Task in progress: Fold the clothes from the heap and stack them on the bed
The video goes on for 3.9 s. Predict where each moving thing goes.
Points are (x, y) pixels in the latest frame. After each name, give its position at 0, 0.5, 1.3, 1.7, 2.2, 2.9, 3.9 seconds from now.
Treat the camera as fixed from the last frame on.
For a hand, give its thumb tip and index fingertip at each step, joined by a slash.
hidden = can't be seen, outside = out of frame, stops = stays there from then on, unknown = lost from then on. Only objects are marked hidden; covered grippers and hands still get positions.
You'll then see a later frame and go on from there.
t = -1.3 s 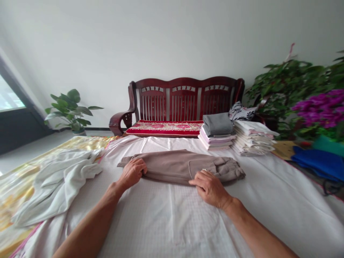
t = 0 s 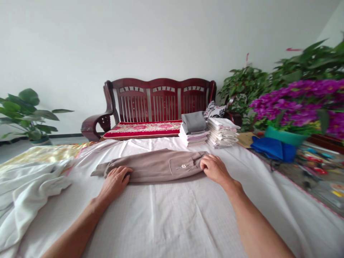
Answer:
taupe trousers: (159, 166) (158, 167) (162, 167) (164, 166) (166, 164) (161, 164) (161, 164)
left hand: (129, 175)/(132, 172) (137, 176)/(138, 164) (99, 169)/(96, 169) (97, 167)/(99, 166) (96, 172)/(102, 161) (96, 171)/(97, 172) (99, 164)/(101, 160)
right hand: (208, 167)/(203, 169) (203, 162)/(197, 166) (190, 169)/(186, 162) (189, 166)/(186, 161) (115, 156)/(113, 157) (110, 156)/(109, 156) (104, 163)/(109, 160)

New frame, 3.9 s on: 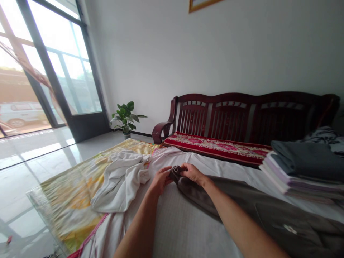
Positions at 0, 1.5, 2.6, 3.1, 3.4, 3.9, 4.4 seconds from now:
taupe trousers: (247, 206) (248, 205) (244, 208) (254, 212) (262, 215) (259, 212) (288, 225)
left hand: (172, 171)/(172, 167) (169, 176)/(169, 169) (188, 184)/(188, 174) unknown
right hand: (178, 173)/(180, 170) (186, 176)/(183, 170) (286, 218)/(275, 208) (278, 213)/(268, 197) (239, 243)/(226, 214) (238, 241)/(226, 214) (263, 210)/(252, 195)

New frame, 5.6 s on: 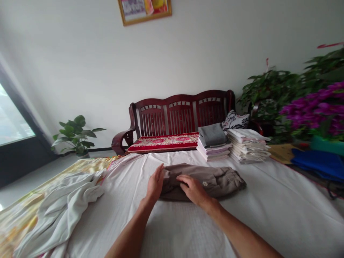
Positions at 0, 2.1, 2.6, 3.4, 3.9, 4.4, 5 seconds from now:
taupe trousers: (202, 181) (209, 179) (211, 175) (214, 176) (210, 178) stops
left hand: (163, 173)/(165, 165) (182, 168)/(181, 160) (204, 169)/(198, 163) (214, 182)/(207, 170) (202, 200)/(202, 181) (196, 195)/(203, 194) (213, 180)/(208, 169)
right hand: (182, 184)/(174, 178) (191, 188)/(184, 180) (205, 186)/(197, 176) (230, 167)/(226, 167) (226, 174)/(224, 164) (226, 175)/(225, 167) (212, 167)/(212, 158)

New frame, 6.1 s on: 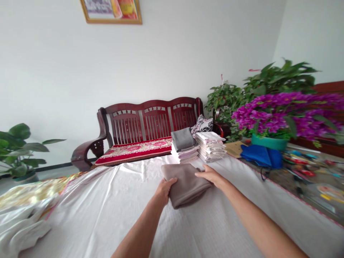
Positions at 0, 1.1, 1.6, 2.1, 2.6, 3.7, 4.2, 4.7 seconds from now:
taupe trousers: (186, 183) (170, 200) (171, 212) (171, 212) (163, 215) (185, 128) (185, 135) (186, 135)
left hand: (178, 177)/(176, 178) (176, 256)/(189, 225) (164, 212)/(169, 203) (169, 190)/(165, 193) (152, 201)/(161, 193) unknown
right hand: (196, 173)/(196, 166) (186, 183)/(178, 173) (183, 196)/(181, 178) (191, 201)/(190, 178) (182, 194)/(181, 188) (191, 125)/(191, 126) (181, 128)/(180, 124) (182, 131)/(182, 130)

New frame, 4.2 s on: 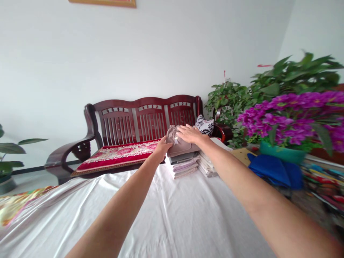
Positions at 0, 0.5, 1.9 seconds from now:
left hand: (174, 143)/(169, 135) (175, 147)/(172, 139) outside
right hand: (176, 133)/(176, 128) (178, 137)/(178, 134) (141, 242)/(138, 224)

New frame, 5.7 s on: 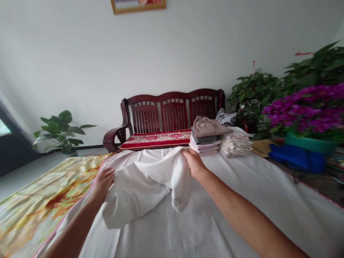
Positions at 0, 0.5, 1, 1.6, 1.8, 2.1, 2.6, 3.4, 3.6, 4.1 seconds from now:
white printed sweatshirt: (146, 183) (150, 184) (146, 186) (160, 174) (156, 166) (153, 163) (151, 186) (155, 191) (154, 189) (160, 160)
left hand: (118, 170)/(117, 168) (134, 206)/(142, 199) (127, 204)/(131, 204) (128, 186)/(131, 185) (110, 156)/(113, 155) (109, 143)/(103, 138) (148, 152)/(149, 146) (158, 156)/(157, 161) (158, 155)/(157, 159) (110, 132)/(110, 140)
right hand: (182, 149)/(180, 149) (184, 184)/(177, 174) (188, 179)/(179, 167) (190, 160)/(184, 157) (191, 144)/(184, 142) (196, 119)/(192, 121) (153, 135)/(153, 130) (159, 166)/(161, 161) (161, 164)/(163, 154) (194, 138)/(188, 125)

